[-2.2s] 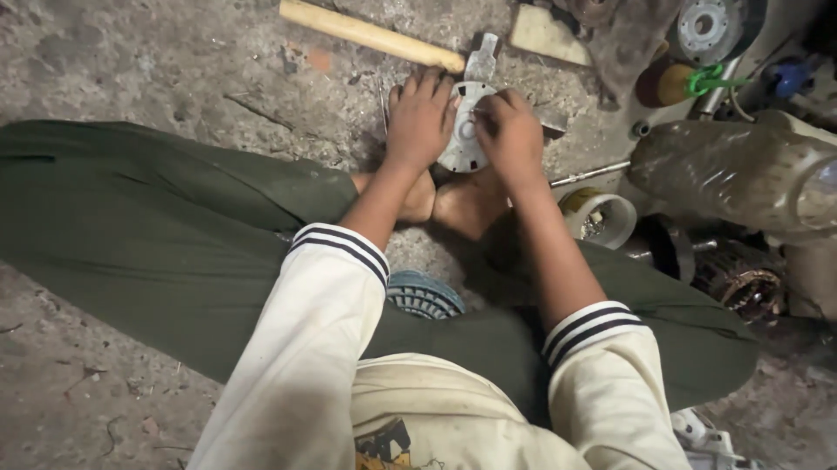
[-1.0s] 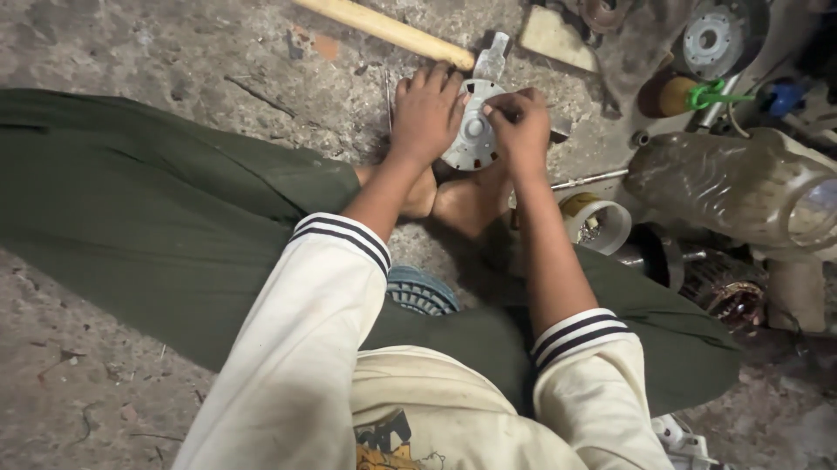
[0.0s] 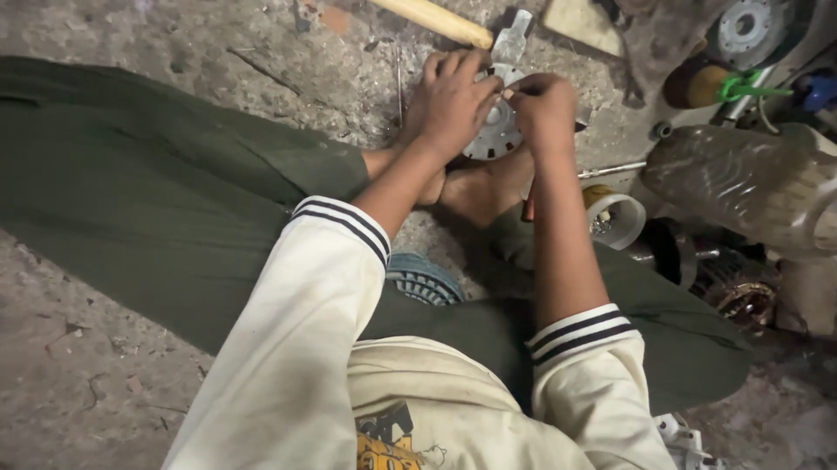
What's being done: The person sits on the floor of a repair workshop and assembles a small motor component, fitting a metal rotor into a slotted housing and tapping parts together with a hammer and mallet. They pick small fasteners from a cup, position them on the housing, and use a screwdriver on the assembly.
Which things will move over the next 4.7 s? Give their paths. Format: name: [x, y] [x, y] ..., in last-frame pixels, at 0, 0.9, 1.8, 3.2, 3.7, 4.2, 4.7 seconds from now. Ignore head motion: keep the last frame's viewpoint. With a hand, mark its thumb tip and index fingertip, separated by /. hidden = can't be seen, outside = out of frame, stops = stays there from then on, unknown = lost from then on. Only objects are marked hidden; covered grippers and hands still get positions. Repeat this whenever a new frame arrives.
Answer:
round slotted metal motor housing: [490, 115] [506, 144] [491, 147] [567, 164] [585, 175] [571, 177] [536, 155]
red-handled hammer: [531, 202] [595, 132] [550, 151] [615, 172] [627, 192] stops
left hand: [499, 98]/[500, 87] [492, 108]/[498, 71] [482, 94]/[490, 56] [509, 89]/[481, 75] [506, 92]/[473, 83] [509, 100]/[499, 79] [505, 85]/[513, 72]
right hand: [506, 96]/[512, 92] [577, 161]/[562, 169] [536, 165]/[531, 167] [584, 163]/[607, 160] [496, 163]/[509, 137] [547, 126]/[560, 111] [544, 122]/[556, 121]

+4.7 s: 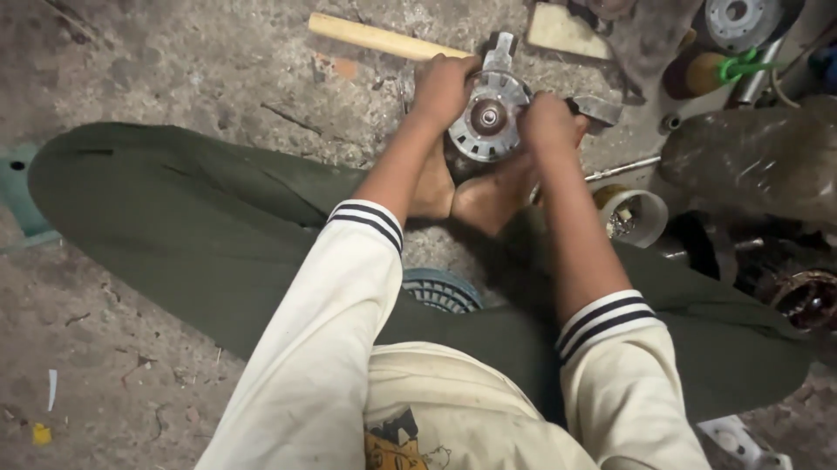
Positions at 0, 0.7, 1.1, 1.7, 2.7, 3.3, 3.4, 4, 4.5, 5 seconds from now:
red-handled hammer: [583, 125] [583, 125] [583, 125] [583, 125] [583, 125] [620, 133] [652, 139] [719, 227] [773, 233] outside
shiny steel punch rod: [621, 168] [621, 168] [643, 155] [559, 103] [463, 98] [484, 101] [491, 101] [499, 100] [500, 99] [500, 93]
left hand: [475, 78]/[481, 65] [422, 90]/[404, 74] [398, 95]/[386, 93] [546, 115]/[549, 75] [494, 93]/[492, 77] [511, 99]/[508, 80] [513, 102]/[507, 94] [502, 108]/[498, 99] stops
right hand: [523, 109]/[535, 105] [499, 103]/[515, 96] [597, 119]/[615, 109] [587, 102]/[654, 47] [547, 88]/[554, 75] [586, 137]/[581, 150] [611, 143]/[591, 164] [633, 209]/[609, 206] [630, 185]/[605, 204] [617, 165]/[596, 189]

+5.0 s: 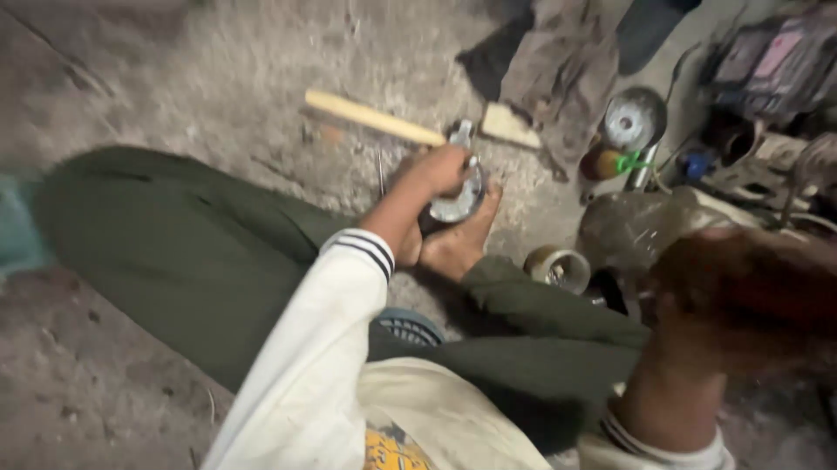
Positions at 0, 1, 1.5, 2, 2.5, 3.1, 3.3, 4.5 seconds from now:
round slotted metal motor housing: [456, 192] [456, 192] [456, 192] [456, 192] [456, 192] [456, 192] [456, 192] [482, 235]
red-handled hammer: [772, 294] [609, 257] [571, 272] [506, 215] [509, 229] [571, 235] [556, 230] [594, 234]
shiny steel punch rod: [471, 162] [450, 138] [461, 167] [466, 163] [467, 167] [397, 155] hidden hidden
left hand: [474, 170]/[467, 165] [463, 141]/[462, 147] [479, 165]/[473, 159] [470, 172]/[470, 165] [470, 178]/[470, 168] [397, 140]/[391, 149] [395, 153]/[389, 156] [495, 252]/[492, 233]
right hand: [569, 219]/[554, 239] [604, 268]/[568, 287] [567, 275]/[552, 301] [529, 253]/[534, 251] [485, 251]/[490, 237] [551, 255]/[554, 259] [541, 250]/[556, 248] [505, 264]/[522, 227]

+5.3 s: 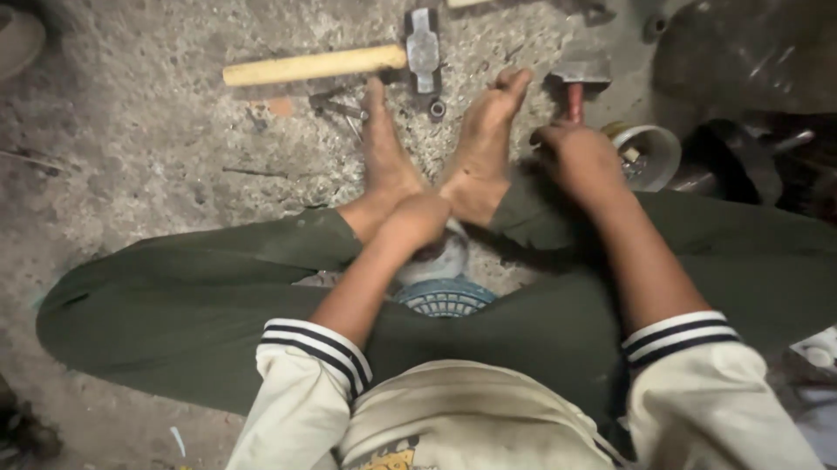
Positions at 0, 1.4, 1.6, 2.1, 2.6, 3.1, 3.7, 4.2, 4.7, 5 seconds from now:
round slotted metal motor housing: [435, 253] [440, 128] [436, 131] [433, 130] [434, 135] [432, 134] [440, 123] stops
red-handled hammer: [575, 102] [575, 102] [575, 102] [575, 102] [575, 102] [575, 102] [563, 170] [585, 120] [579, 111] [575, 116]
thin dark metal pin: hidden hidden hidden hidden hidden hidden hidden [319, 94] [410, 112] [418, 112]
left hand: [435, 231]/[436, 220] [428, 107]/[424, 82] [431, 104]/[420, 71] [425, 108]/[416, 85] [425, 108]/[415, 86] [407, 108]/[394, 90] [350, 153]/[349, 151] [339, 116]/[335, 108] [424, 110]/[416, 107] [425, 118]/[417, 91]
right hand: [546, 148]/[548, 136] [448, 115]/[453, 87] [445, 113]/[454, 84] [447, 98]/[448, 84] [444, 98]/[443, 83] [444, 95]/[443, 78] [549, 123]/[570, 106] [570, 135]/[593, 112] [553, 131]/[589, 100] [570, 111]/[587, 100]

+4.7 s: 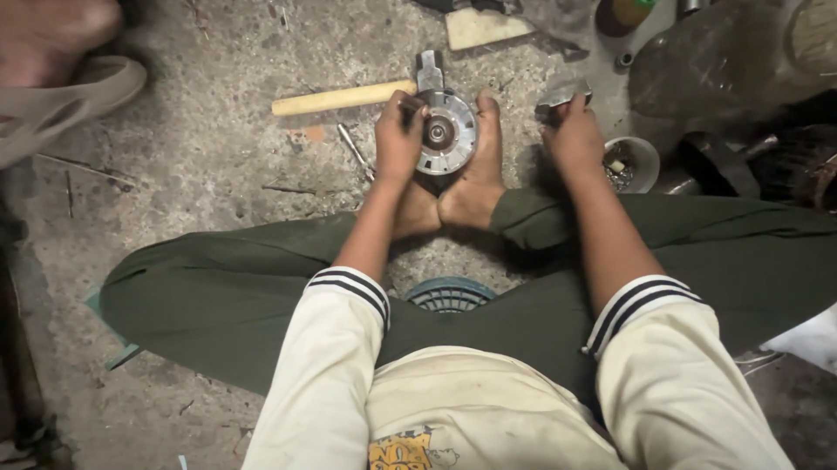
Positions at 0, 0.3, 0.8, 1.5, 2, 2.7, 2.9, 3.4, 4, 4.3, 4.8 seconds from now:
round slotted metal motor housing: [439, 132] [439, 132] [439, 132] [439, 132] [439, 132] [439, 132] [439, 132] [439, 132] [449, 128] [432, 160] [478, 194]
red-handled hammer: [562, 111] [561, 117] [443, 132] [436, 131] [550, 135] [571, 105] [571, 105] [578, 102] [573, 104] [580, 100] [580, 100]
left hand: [424, 108]/[416, 106] [424, 117]/[418, 93] [418, 127]/[428, 105] [427, 124]/[429, 86] [458, 112]/[442, 80] [423, 109]/[420, 112] [431, 106]/[423, 110] [420, 112]/[412, 113] [453, 103]/[438, 68] [432, 134]/[427, 110] [471, 148]/[472, 134]
right hand: [543, 133]/[573, 104] [557, 115]/[572, 105] [445, 130]/[451, 100] [445, 120]/[447, 110] [545, 115]/[552, 116] [563, 113]/[569, 108] [559, 111]/[568, 111] [562, 117]/[584, 98] [554, 118]/[561, 110] [674, 171]/[683, 161] [634, 180]/[639, 186]

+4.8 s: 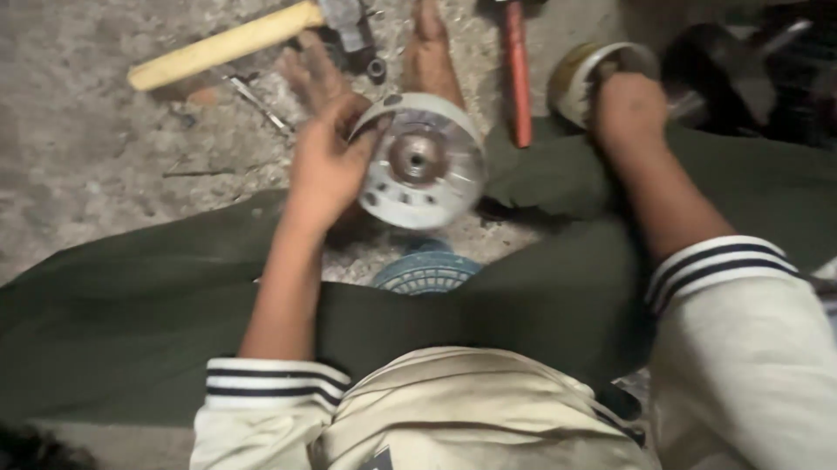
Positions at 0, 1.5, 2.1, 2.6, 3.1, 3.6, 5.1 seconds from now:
round slotted metal motor housing: [418, 161] [339, 225] [358, 213] [360, 204] [325, 204] [349, 209] [448, 171]
left hand: [376, 137]/[371, 118] [341, 196]/[405, 237] [349, 200]/[406, 242] [351, 213]/[405, 254] [308, 182]/[385, 234] [333, 177]/[408, 234] [379, 169]/[381, 136]
right hand: [607, 92]/[614, 97] [588, 65]/[592, 61] [584, 54]/[589, 45] [600, 38]/[637, 24] [624, 47]/[640, 35] [456, 236]/[450, 210] [462, 114]/[428, 125]

